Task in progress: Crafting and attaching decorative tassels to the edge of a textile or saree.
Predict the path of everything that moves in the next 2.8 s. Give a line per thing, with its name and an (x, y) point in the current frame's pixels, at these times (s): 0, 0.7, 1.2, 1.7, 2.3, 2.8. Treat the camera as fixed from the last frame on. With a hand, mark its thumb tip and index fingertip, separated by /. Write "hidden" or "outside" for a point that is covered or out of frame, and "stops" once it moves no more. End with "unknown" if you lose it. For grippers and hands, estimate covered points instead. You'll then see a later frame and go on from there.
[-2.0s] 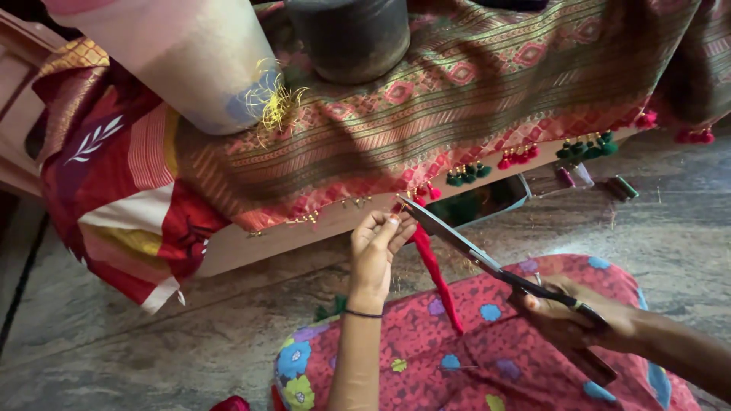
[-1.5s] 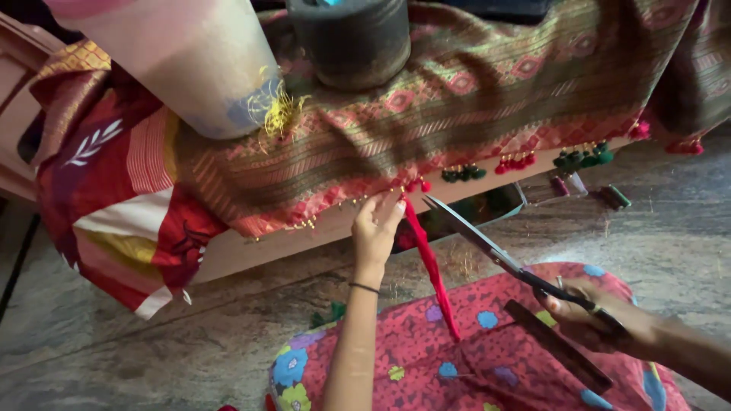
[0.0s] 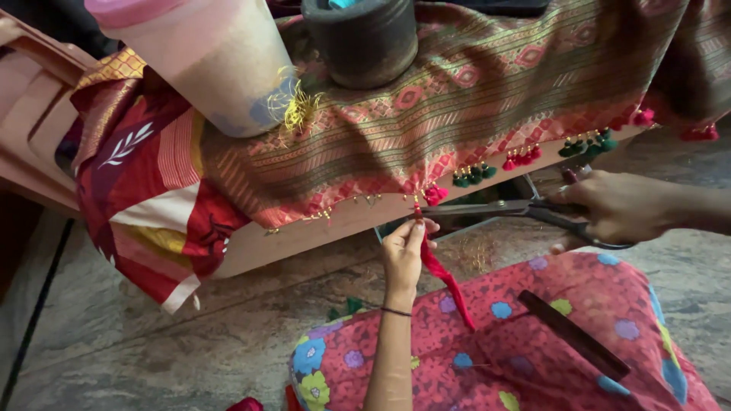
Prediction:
red silk thread bundle: (443, 274) (444, 281) (448, 290) (450, 292) (453, 282) (454, 280)
clear plastic bag of gold beads: hidden hidden hidden outside (520, 118) (537, 192)
left hand: (419, 224)/(432, 224) (424, 222)/(434, 226) (413, 233)/(425, 234) (433, 239)/(448, 243) (423, 246)/(437, 247) (424, 252)/(434, 253)
right hand: (559, 252)/(555, 206) (550, 261)/(550, 228) (580, 303)/(563, 273) unknown

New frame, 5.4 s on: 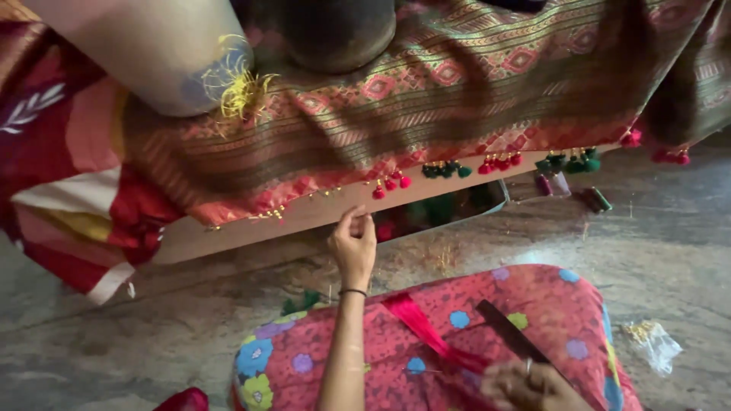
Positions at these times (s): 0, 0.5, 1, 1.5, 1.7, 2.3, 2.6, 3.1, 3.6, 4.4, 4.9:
red silk thread bundle: (423, 328) (423, 328) (423, 328) (423, 328) (408, 305) (424, 278) (418, 267) hidden hidden (409, 271) (412, 272)
sewing needle: hidden hidden (439, 368) (430, 331) (425, 315) (411, 257) (417, 224) (406, 224) stops
left hand: (369, 216)/(363, 209) (384, 194)/(383, 194) (363, 191)/(362, 188) (362, 200)/(366, 198) (368, 200)/(366, 192) (363, 202)/(367, 200) (371, 221)/(372, 221) (366, 224)/(365, 224) stops

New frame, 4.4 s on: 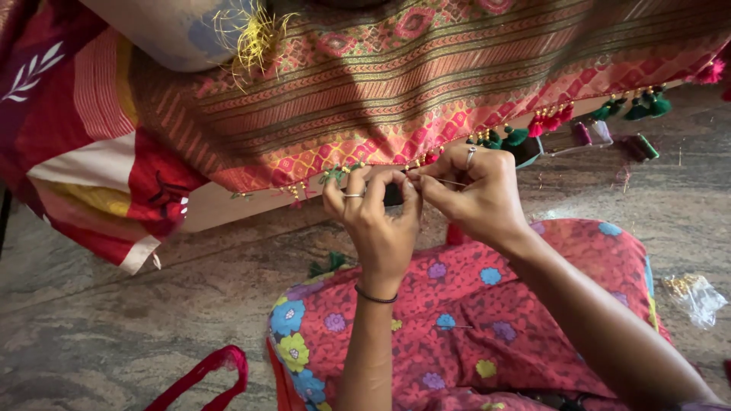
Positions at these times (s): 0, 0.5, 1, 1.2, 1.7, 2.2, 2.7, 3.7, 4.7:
red silk thread bundle: (455, 234) (459, 236) (463, 237) (455, 233) (452, 231) (448, 227) (443, 225) (434, 221) (487, 236)
sewing needle: (450, 183) (454, 185) (451, 185) (451, 185) (450, 184) (450, 184) (450, 185) hidden (461, 173)
left hand: (409, 181)/(398, 180) (408, 182)/(398, 182) (407, 181)/(398, 181) (407, 181)/(399, 181) (407, 181)/(399, 181) (407, 180)/(398, 181) (407, 181)/(398, 182) (416, 186)/(405, 181) (407, 157)/(399, 158)
right hand: (423, 176)/(431, 181) (422, 178)/(433, 187) (421, 177)/(432, 185) (423, 176)/(433, 186) (421, 174)/(437, 186) (422, 176)/(436, 188) (421, 175)/(434, 185) (416, 184)/(411, 183) (469, 191)/(466, 181)

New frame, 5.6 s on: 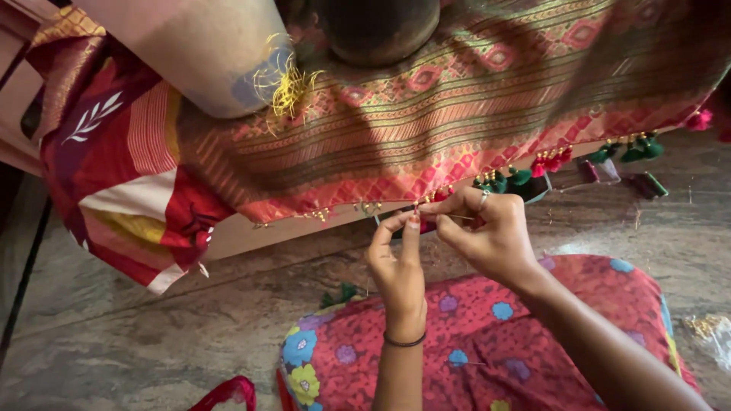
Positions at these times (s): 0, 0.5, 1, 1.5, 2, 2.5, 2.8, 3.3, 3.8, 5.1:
red silk thread bundle: (475, 225) (469, 227) (464, 229) (462, 245) (466, 227) (465, 224) (427, 220) (439, 250) (436, 274) (435, 287)
sewing needle: (459, 217) (457, 218) (455, 220) (455, 219) (454, 218) (453, 217) (414, 206) hidden hidden hidden
left hand: (412, 219)/(416, 218) (408, 219)/(409, 219) (404, 217)/(407, 218) (403, 218)/(407, 218) (403, 218)/(406, 218) (403, 218)/(405, 218) (412, 220)/(410, 218) (421, 222)/(413, 221) (434, 232)/(430, 209) (425, 225)/(438, 204)
right hand: (440, 216)/(439, 216) (438, 214)/(437, 215) (436, 216)/(438, 218) (435, 215)/(437, 220) (435, 215)/(437, 220) (433, 213)/(436, 219) (429, 210)/(429, 204) (432, 212)/(425, 202) (445, 210)/(440, 207) (428, 208)/(415, 203)

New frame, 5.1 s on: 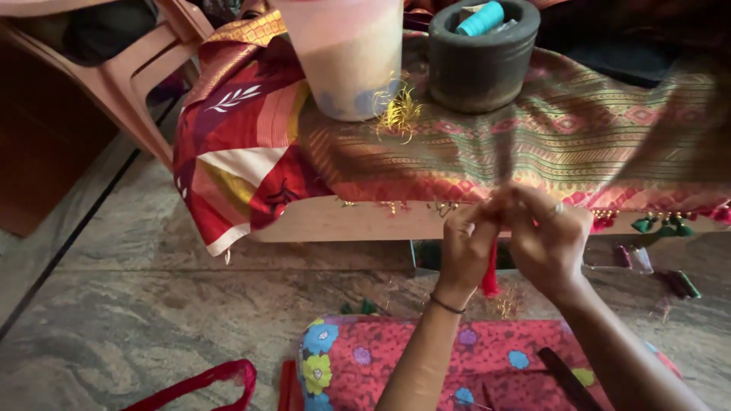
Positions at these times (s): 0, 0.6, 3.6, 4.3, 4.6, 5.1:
red silk thread bundle: (491, 268) (496, 265) (544, 280) (486, 287) (480, 298) (496, 281)
left hand: (491, 221)/(507, 205) (498, 207)/(513, 196) (486, 232)/(479, 241) (478, 233)/(467, 240) (481, 249)/(472, 239) (485, 225)/(503, 229)
right hand: (507, 197)/(497, 192) (502, 194)/(483, 183) outside (509, 239)/(504, 235) (488, 232)/(477, 233) (503, 247)/(489, 249)

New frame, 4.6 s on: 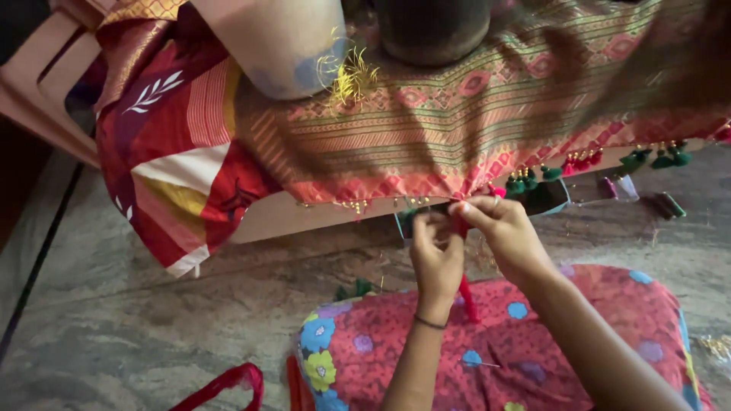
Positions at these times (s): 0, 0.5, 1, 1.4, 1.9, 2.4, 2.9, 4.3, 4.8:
red silk thread bundle: (465, 280) (478, 259) (492, 246) (482, 252) (479, 272) (487, 263) (498, 254) (480, 256) (482, 255)
dark brown comb: hidden hidden hidden hidden hidden hidden (585, 339) (540, 238) (537, 248)
left hand: (457, 227)/(447, 219) (457, 203)/(476, 203) (460, 205)/(471, 200) (465, 215)/(470, 213) (465, 221)/(475, 215) (462, 207)/(472, 208) (465, 208)/(479, 206) (452, 212)/(462, 210) (459, 211)/(472, 212)
right hand: (462, 209)/(450, 212) (479, 222)/(466, 226) (501, 253)/(485, 266) (486, 266)/(475, 280) (467, 209)/(454, 216) (469, 220)/(465, 220) (595, 343)/(597, 335) (509, 222)/(500, 224) (507, 245)/(482, 239)

